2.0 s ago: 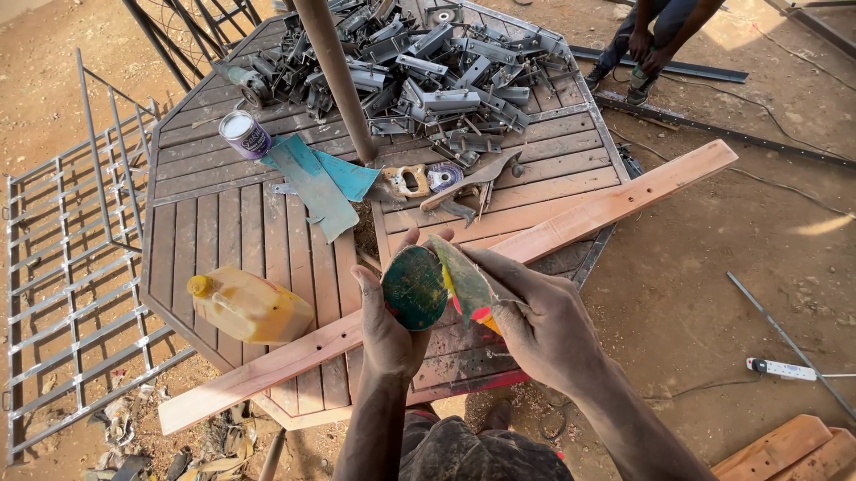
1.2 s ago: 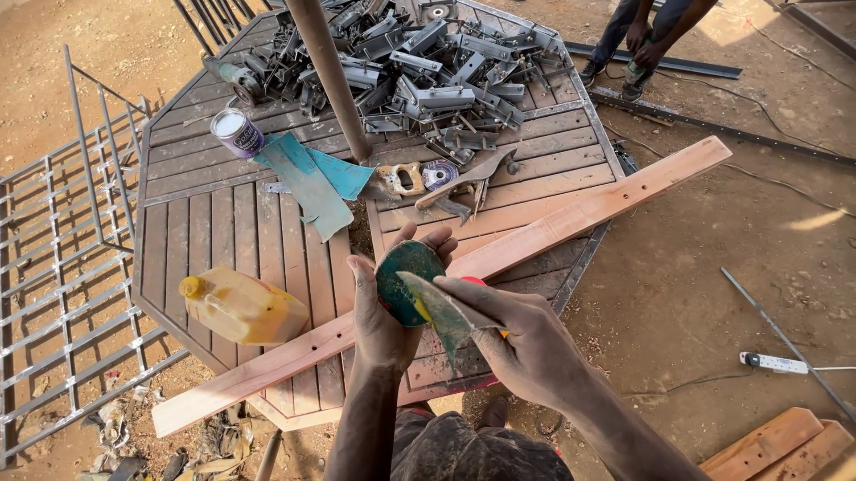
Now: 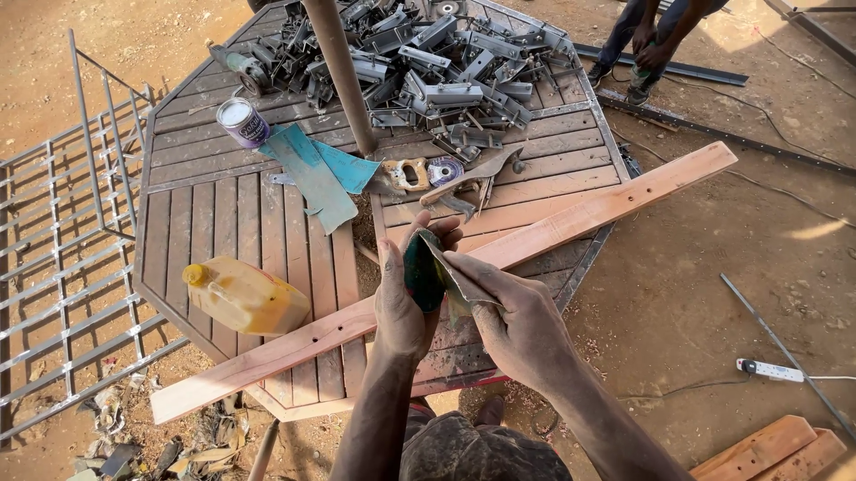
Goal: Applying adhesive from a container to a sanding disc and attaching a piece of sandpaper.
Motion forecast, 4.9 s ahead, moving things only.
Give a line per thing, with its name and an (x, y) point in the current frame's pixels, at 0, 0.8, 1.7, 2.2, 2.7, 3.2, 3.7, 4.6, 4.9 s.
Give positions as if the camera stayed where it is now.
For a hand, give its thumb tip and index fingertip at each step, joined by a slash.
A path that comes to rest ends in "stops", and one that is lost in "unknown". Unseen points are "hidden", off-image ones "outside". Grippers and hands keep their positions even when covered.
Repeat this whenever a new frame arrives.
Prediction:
round green sanding disc: (423, 271) (431, 275) (427, 276) (421, 283) (416, 288) (417, 295) (429, 296) (429, 312) (417, 300)
green sandpaper scrap with curved cutout: (460, 281) (461, 292) (482, 286) (528, 289) (523, 283) (511, 281) (500, 279) (492, 261) (552, 250)
left hand: (382, 245)/(429, 212) (408, 243)/(407, 234) (409, 258)/(427, 246) (358, 259)/(425, 234) (339, 272)/(430, 227) (358, 274)/(433, 238) (405, 292)/(423, 253) (431, 302)/(440, 282) (386, 286)/(403, 276)
right hand: (474, 291)/(441, 259) (474, 297)/(445, 264) (485, 292)/(478, 270) (529, 297)/(520, 269) (527, 290)/(513, 267) (518, 287)/(501, 263) (503, 286)/(489, 266) (492, 270)/(484, 243) (533, 260)/(542, 233)

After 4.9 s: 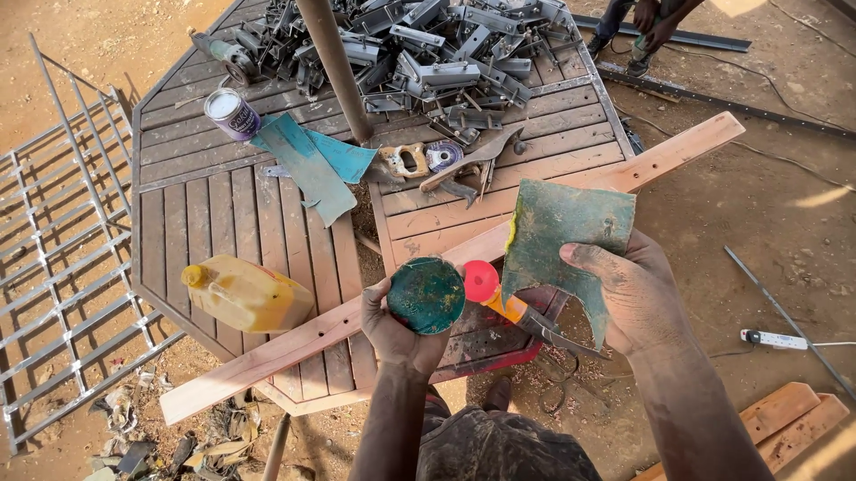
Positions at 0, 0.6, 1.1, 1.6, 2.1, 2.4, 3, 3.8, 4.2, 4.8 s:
round green sanding disc: (427, 295) (440, 291) (442, 299) (432, 282) (440, 275) (444, 277) (443, 295) (403, 226) stops
green sandpaper scrap with curved cutout: (567, 238) (501, 269) (529, 226) (481, 262) (469, 261) (472, 263) (552, 200) (493, 263) (466, 281) (483, 290)
left hand: (393, 283)/(410, 271) (427, 277)/(433, 266) (402, 275)/(423, 265) (373, 251)/(414, 248) (420, 243)/(430, 256) (432, 248)/(431, 261) (380, 258)/(432, 257) (359, 202)/(383, 219) (402, 239)/(412, 253) (418, 274)/(458, 275)
right hand: (547, 249)/(556, 220) (500, 278)/(489, 253) (519, 235)/(521, 207) (486, 266)/(482, 251) (470, 266)/(463, 252) (473, 267)/(467, 250) (542, 219)/(559, 198) (493, 268)/(492, 254) (475, 299)/(462, 273) (495, 304)/(478, 281)

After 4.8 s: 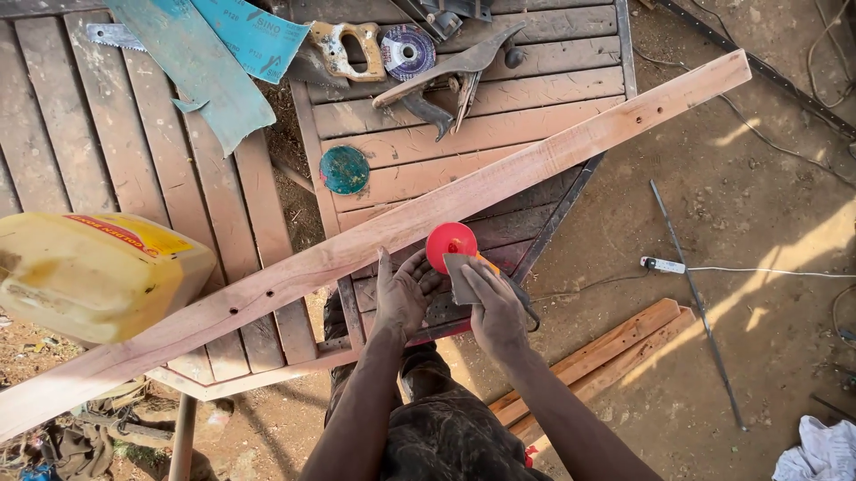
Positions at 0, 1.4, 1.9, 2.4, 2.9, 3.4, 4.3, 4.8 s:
green sandpaper scrap with curved cutout: (464, 278) (464, 292) (458, 297) (463, 284) (460, 277) (485, 301) (363, 255) (206, 198)
yellow plastic adhesive jug: (100, 277) (100, 277) (100, 277) (100, 277) (100, 277) (100, 277) (67, 251) (62, 328)
left hand: (377, 251)/(429, 251) (381, 225)/(432, 229) (382, 227)/(431, 231) (384, 226)/(433, 229) (382, 226)/(432, 230) (350, 254)/(356, 259) (10, 276)/(28, 306) outside
right hand: (477, 297)/(460, 267) (480, 304)/(460, 281) (469, 315)/(451, 291) (480, 299)/(463, 279) (475, 290)/(460, 268) (489, 309)/(486, 302) (366, 257)/(365, 248) (219, 200)/(238, 181)

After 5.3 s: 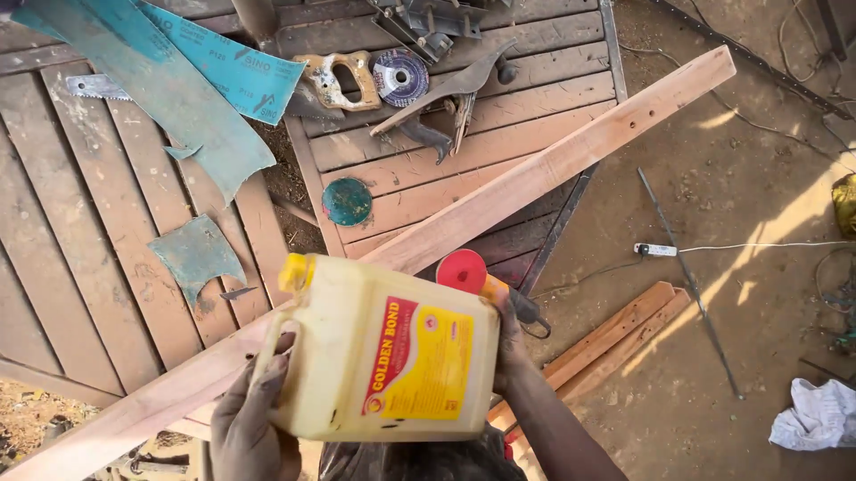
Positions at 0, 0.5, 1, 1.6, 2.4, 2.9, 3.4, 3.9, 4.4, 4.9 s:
green sandpaper scrap with curved cutout: (197, 255) (197, 255) (197, 255) (197, 255) (197, 255) (197, 255) (197, 255) (197, 255) (197, 255) (174, 255)
yellow plastic adhesive jug: (388, 354) (581, 357) (583, 332) (588, 320) (600, 305) (604, 310) (610, 310) (633, 282) (131, 276) (94, 297)
left hand: (287, 364)/(283, 341) (510, 352)/(486, 335) (494, 325)/(461, 335) (479, 310)/(457, 325) (478, 303)/(464, 317) (481, 304)/(470, 318) (491, 299)/(480, 318) (535, 307)/(514, 290) outside/(4, 413) outside
right hand: (494, 296)/(449, 304) (647, 360)/(628, 342) (637, 325)/(612, 317) (623, 297)/(611, 292) (605, 276)/(595, 272) (597, 264)/(586, 258) (609, 268)/(598, 261) (608, 286)/(580, 276) (239, 261)/(253, 254) (216, 254)/(218, 251)

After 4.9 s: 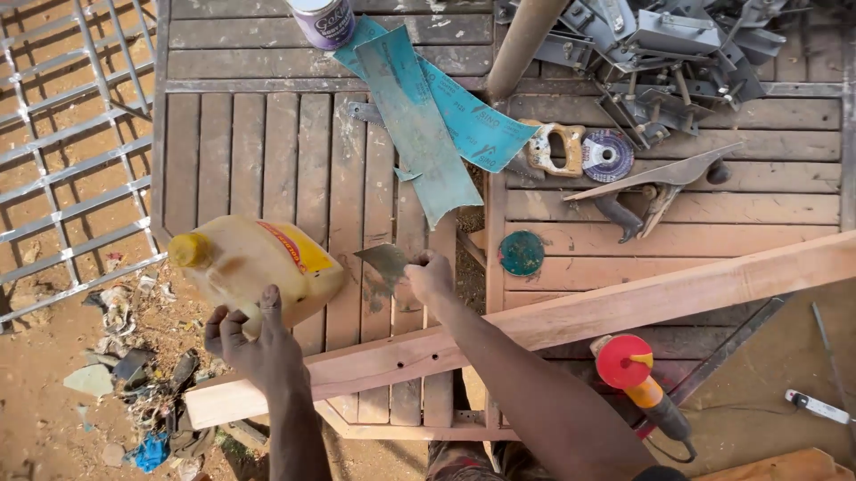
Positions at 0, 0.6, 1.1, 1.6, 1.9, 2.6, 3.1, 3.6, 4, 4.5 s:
green sandpaper scrap with curved cutout: (387, 263) (697, 449) (695, 417) (655, 370) (639, 369) (645, 388) (619, 388) (647, 397) (626, 410) (638, 378)
left hand: (265, 287)/(239, 299) (608, 365)/(601, 344) (585, 362)/(590, 353) (595, 371)/(597, 353) (595, 371)/(598, 353) (573, 368)/(599, 354) (564, 363)/(594, 355) (556, 359)/(596, 356) (563, 354)/(602, 355) (567, 356)/(608, 357)
right hand: (410, 271)/(415, 270) (682, 448)/(698, 435) (690, 416)/(696, 395) (656, 388)/(650, 357) (635, 389)/(634, 361) (645, 406)/(640, 379) (614, 408)/(603, 382) (648, 421)/(636, 391) (619, 429)/(603, 406) (634, 395)/(623, 370)

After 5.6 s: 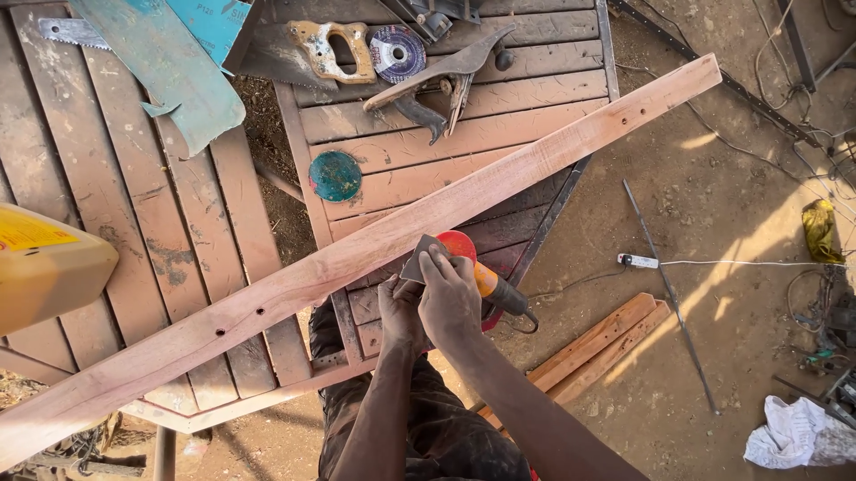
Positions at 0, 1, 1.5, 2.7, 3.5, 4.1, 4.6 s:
green sandpaper scrap with curved cutout: (424, 259) (448, 273) (468, 291) (479, 288) (469, 259) (472, 296) (477, 256)
left hand: (395, 279)/(430, 269) (386, 280)/(432, 267) (382, 273)/(431, 260) (391, 254)/(429, 249) stops
right hand: (435, 276)/(426, 254) (461, 292)/(442, 273) (492, 301)/(464, 287) (497, 306)/(476, 293) (489, 275)/(470, 262) (488, 315)/(464, 309) (503, 270)/(476, 261)

